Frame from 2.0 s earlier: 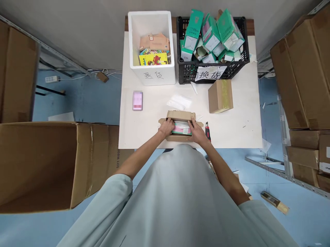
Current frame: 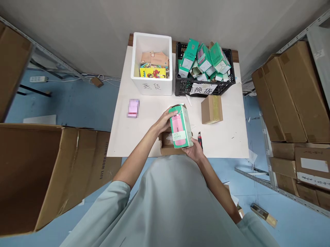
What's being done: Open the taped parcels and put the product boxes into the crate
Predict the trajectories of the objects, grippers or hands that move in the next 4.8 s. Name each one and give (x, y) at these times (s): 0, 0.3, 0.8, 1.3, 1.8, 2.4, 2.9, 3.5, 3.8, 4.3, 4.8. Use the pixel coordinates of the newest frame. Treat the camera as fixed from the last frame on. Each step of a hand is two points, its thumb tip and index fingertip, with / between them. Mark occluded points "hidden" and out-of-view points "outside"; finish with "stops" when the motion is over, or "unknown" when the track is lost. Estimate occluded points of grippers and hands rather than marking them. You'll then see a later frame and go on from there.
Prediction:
green and pink product box: (180, 126) (180, 123) (185, 122) (182, 122) (186, 118) (189, 121) (189, 121) (190, 114) (200, 104) (203, 45) (197, 54)
left hand: (179, 112)/(180, 108) (177, 110)/(173, 109) (177, 104)/(175, 106) (179, 105)/(178, 104) (185, 103)/(178, 100) (185, 96)/(186, 98) (187, 100)/(185, 100) (194, 94)/(190, 94) (211, 90)/(203, 79) (218, 56)/(214, 49) (166, 116)/(161, 113)
right hand: (189, 136)/(183, 134) (190, 135)/(193, 127) (188, 135)/(193, 126) (193, 131)/(185, 132) (184, 132)/(189, 122) (198, 132)/(194, 131) (202, 129)/(193, 128) (193, 125)/(198, 115) (206, 113)/(210, 106) (214, 48)/(212, 49) (204, 100)/(200, 99)

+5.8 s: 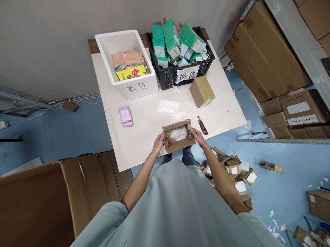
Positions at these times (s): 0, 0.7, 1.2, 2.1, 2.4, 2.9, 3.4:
open small cardboard box: (178, 136) (176, 125) (178, 138) (178, 138) (178, 138) (178, 138) (186, 132)
white packing wrap: (168, 106) (168, 106) (168, 106) (170, 91) (171, 99) (179, 102) (178, 133)
left hand: (164, 132)/(166, 132) (165, 110)/(163, 116) (164, 110)/(159, 107) (172, 94)/(168, 94) (173, 100)/(169, 100) (177, 101)/(174, 106) (176, 132)/(175, 130)
right hand: (190, 128)/(188, 129) (190, 119)/(190, 120) (183, 120)/(180, 112) unknown

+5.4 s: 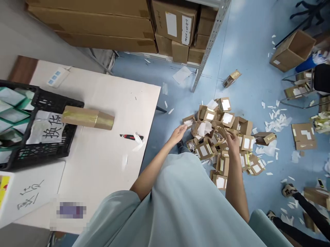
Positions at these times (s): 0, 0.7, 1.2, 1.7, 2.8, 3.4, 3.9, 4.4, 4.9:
taped brown parcel with white label: (89, 117) (89, 117) (89, 117) (87, 118) (118, 164) (120, 171) (123, 166) (115, 169) (114, 165)
left hand: (187, 126)/(188, 127) (133, 155)/(138, 154) (103, 173)/(111, 168) (79, 169)/(89, 164) (120, 183)/(111, 180) (113, 193)/(111, 189) (127, 191)/(123, 188) (118, 190)/(116, 187) (106, 190)/(106, 186)
right hand: (224, 131)/(224, 130) (145, 142)/(149, 139) (114, 149)/(121, 143) (94, 132)/(95, 116) (123, 161)/(116, 146) (113, 165)/(119, 158) (125, 159)/(131, 154) (121, 162)/(125, 159) (108, 157)/(114, 152)

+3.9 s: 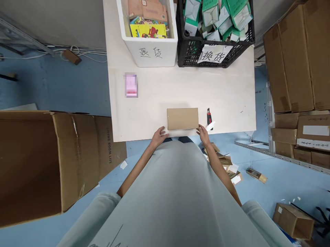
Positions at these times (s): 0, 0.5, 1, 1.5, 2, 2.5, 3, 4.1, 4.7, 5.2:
taped brown parcel with white label: (183, 119) (182, 116) (187, 115) (190, 113) (197, 113) (187, 113) (174, 112) (189, 120) (182, 102) (186, 112)
left hand: (168, 134)/(165, 126) (172, 129)/(170, 124) (173, 120)/(172, 117) (182, 120)/(178, 114) (202, 128)/(203, 116) (179, 122)/(175, 114) (156, 117)/(158, 119) unknown
right hand: (199, 126)/(196, 124) (198, 124)/(195, 122) (202, 114)/(200, 113) (206, 112)/(205, 112) (214, 112)/(211, 114) (203, 111)/(201, 114) (175, 113)/(177, 115) (205, 123)/(203, 122) (197, 91)/(198, 97) (203, 109)/(200, 109)

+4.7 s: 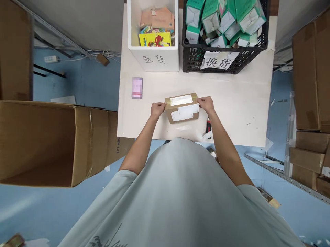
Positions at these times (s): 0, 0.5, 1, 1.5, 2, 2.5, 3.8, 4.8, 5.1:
taped brown parcel with white label: (181, 108) (184, 118) (173, 119) (175, 119) (176, 120) (173, 120) (173, 119) (178, 120) (175, 120)
red and black utility knife: (208, 126) (208, 126) (208, 126) (209, 122) (208, 114) (163, 123) (171, 120) (197, 122) (196, 122)
left hand: (168, 102)/(166, 106) (172, 120)/(169, 119) (161, 118)/(158, 119) (162, 118)/(158, 119) (161, 121)/(160, 118) (161, 123)/(162, 118) (161, 122)/(162, 117) (164, 122)/(163, 118) (162, 121)/(160, 117)
right hand: (196, 98)/(196, 104) (199, 117)/(198, 116) (195, 122)/(194, 121) (207, 125)/(209, 124) (210, 112)/(213, 110) (169, 123)/(173, 121) (174, 121)/(176, 121) (199, 122)/(198, 122) (195, 123)/(191, 122)

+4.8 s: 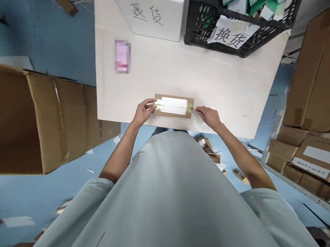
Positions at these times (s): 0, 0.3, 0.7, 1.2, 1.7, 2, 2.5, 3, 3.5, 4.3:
taped brown parcel with white label: (174, 106) (171, 106) (167, 105) (172, 102) (166, 104) (165, 106) (164, 109) (166, 109) (166, 111) (170, 109)
red and black utility knife: (197, 110) (194, 111) (193, 112) (195, 109) (179, 112) (177, 115) (155, 115) (152, 117) (152, 120) (177, 129)
left hand: (158, 107)/(157, 102) (156, 105)/(153, 101) (148, 103)/(145, 99) (160, 109)/(161, 101) (150, 105)/(155, 102) (157, 98)/(157, 96) (156, 102)/(157, 100) (157, 102)/(157, 100) (156, 102)/(157, 101) (164, 105)/(167, 100)
right hand: (198, 111)/(196, 110) (194, 111)/(189, 110) (192, 111)/(188, 112) (193, 108)/(190, 108) (179, 112)/(178, 108) (174, 116)/(176, 113) (154, 118)/(159, 110) (154, 120)/(158, 118) (156, 129)/(158, 123) (176, 131)/(177, 121)

